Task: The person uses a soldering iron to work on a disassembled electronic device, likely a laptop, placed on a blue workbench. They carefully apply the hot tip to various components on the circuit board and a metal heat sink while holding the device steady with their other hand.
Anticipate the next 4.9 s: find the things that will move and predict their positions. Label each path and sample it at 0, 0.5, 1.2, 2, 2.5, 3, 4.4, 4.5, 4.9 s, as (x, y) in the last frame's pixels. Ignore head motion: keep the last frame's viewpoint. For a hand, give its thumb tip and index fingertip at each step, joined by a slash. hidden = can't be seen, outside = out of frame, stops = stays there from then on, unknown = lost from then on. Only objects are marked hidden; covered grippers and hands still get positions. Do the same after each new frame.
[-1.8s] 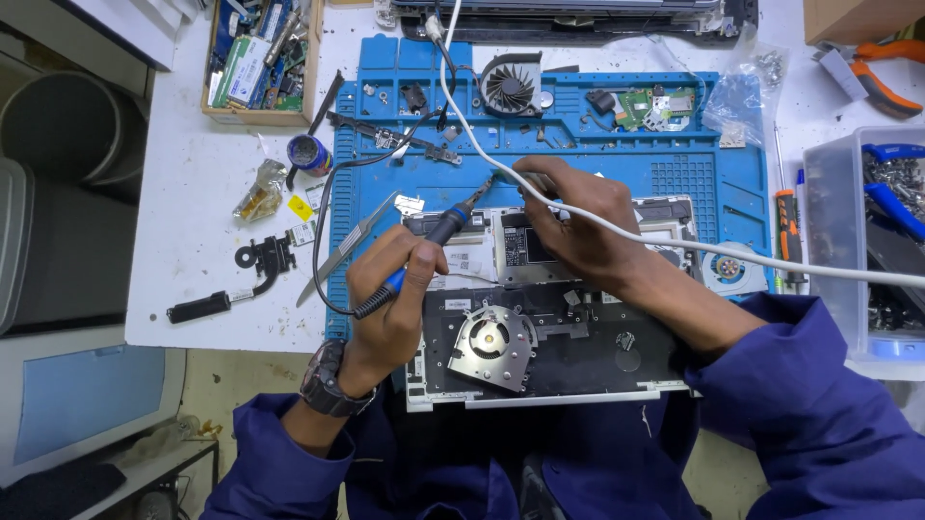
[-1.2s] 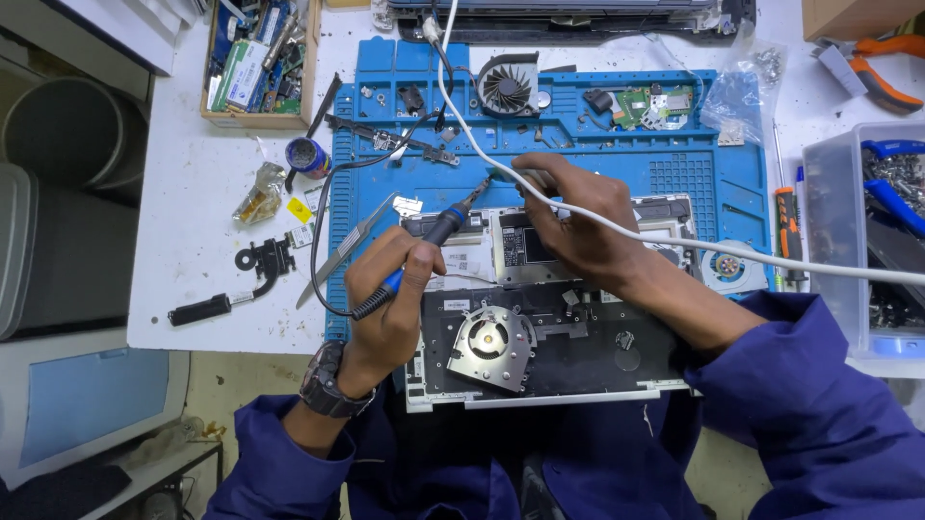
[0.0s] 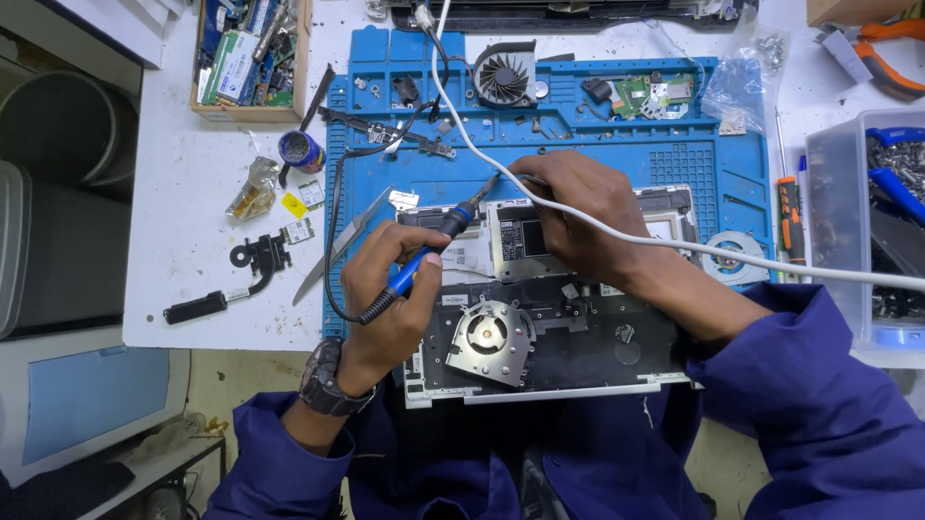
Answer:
left hand: (428, 252)/(450, 242) (432, 261)/(458, 258) (433, 268)/(461, 265) (435, 271)/(465, 267) (438, 269)/(465, 269) (438, 271)/(465, 268) (431, 259)/(457, 254) (429, 258)/(456, 255) (428, 252)/(447, 241)

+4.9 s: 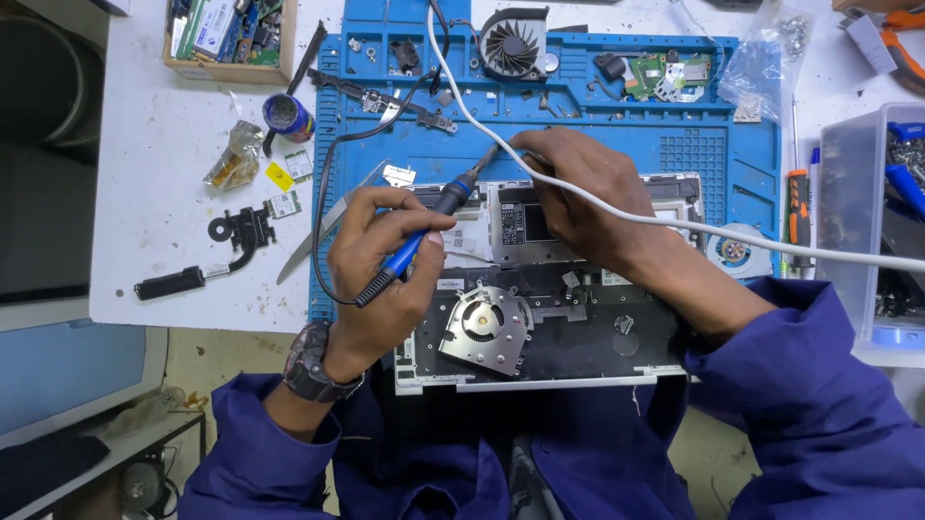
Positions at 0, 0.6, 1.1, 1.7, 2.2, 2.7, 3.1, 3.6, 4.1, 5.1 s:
left hand: (426, 229)/(447, 218) (430, 232)/(452, 221) (429, 245)/(451, 241) (437, 246)/(450, 257) (434, 240)/(447, 252) (432, 241)/(445, 253) (431, 240)/(444, 251) (432, 239)/(447, 250) (434, 244)/(446, 258) (420, 232)/(441, 236)
right hand: (524, 160)/(507, 143) (529, 160)/(511, 145) (535, 154)/(519, 137) (534, 155)/(516, 140) (551, 138)/(534, 121) (543, 138)/(522, 130) (538, 143)/(519, 136) (525, 159)/(511, 153) (535, 154)/(520, 148) (532, 148)/(513, 137)

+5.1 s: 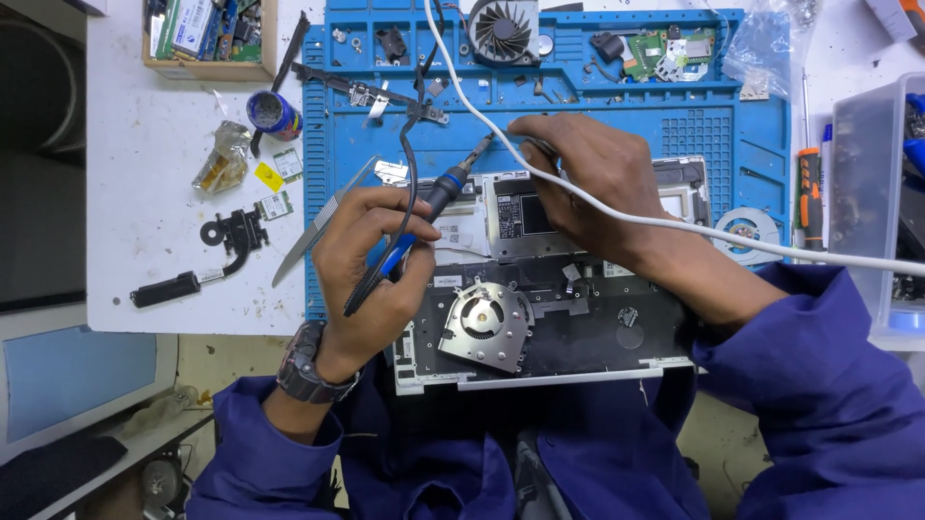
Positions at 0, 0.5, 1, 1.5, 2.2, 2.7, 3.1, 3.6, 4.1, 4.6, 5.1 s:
blue and black soldering iron: (426, 215) (423, 215) (421, 217) (422, 212) (421, 211) (412, 211) (413, 209) (413, 211) (413, 211) (408, 204) (406, 204)
small narrow green circuit board: (533, 140) (532, 138) (528, 145) (533, 139) (527, 140) (523, 147) (527, 145) (524, 148) (528, 145) (543, 113) (538, 124)
left hand: (413, 231)/(433, 234) (417, 233)/(432, 233) (415, 228)/(431, 231) (412, 220)/(429, 223) (426, 216)/(432, 201) (421, 210)/(416, 190) (425, 213)/(420, 191) (425, 211)/(423, 193) (422, 210)/(425, 195) (411, 206)/(413, 192) (410, 203)/(412, 187)
right hand: (527, 140)/(506, 128) (529, 139)/(508, 125) (524, 148)/(507, 136) (527, 141)/(509, 130) (525, 141)/(505, 130) (522, 153)/(508, 141) (523, 153)/(512, 135) (528, 151)/(508, 142) (526, 152)/(512, 136) (542, 113)/(535, 104) (546, 123)/(535, 109)

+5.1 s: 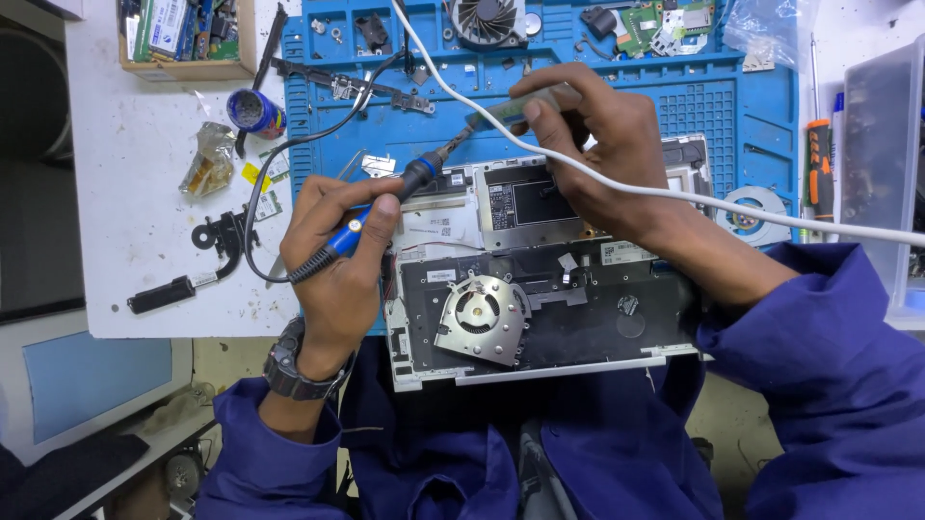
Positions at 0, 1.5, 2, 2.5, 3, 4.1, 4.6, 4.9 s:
left hand: (390, 199)/(393, 182) (406, 205)/(393, 177) (405, 206)/(393, 179) (405, 205)/(394, 180) (403, 204)/(400, 185) (408, 209)/(408, 195) (409, 208)/(411, 197) (413, 215)/(416, 209)
right hand: (528, 105)/(517, 91) (514, 130)/(504, 113) (526, 113)/(515, 98) (533, 100)/(523, 89) (536, 99)/(526, 88) (523, 110)/(511, 103) stops

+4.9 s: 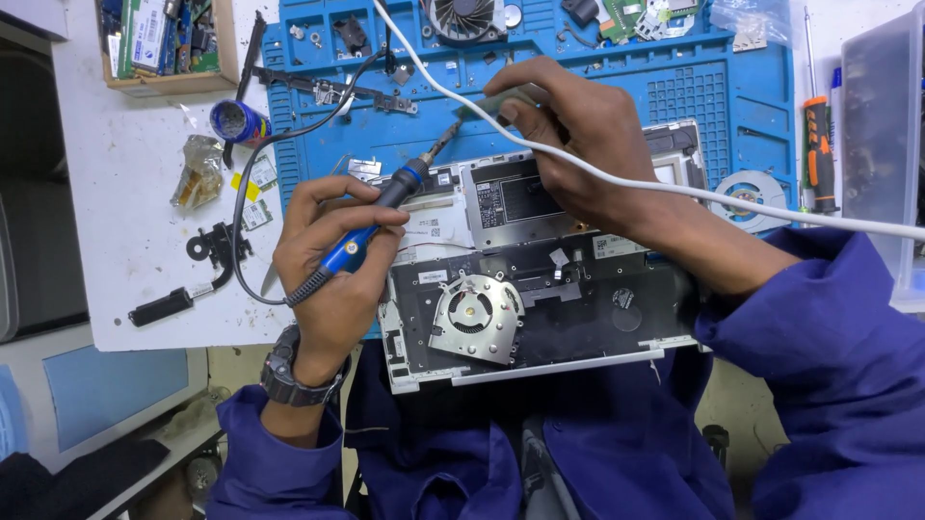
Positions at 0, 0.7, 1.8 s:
left hand: (396, 217)/(398, 211) (399, 219)/(402, 215) (381, 207)/(380, 192)

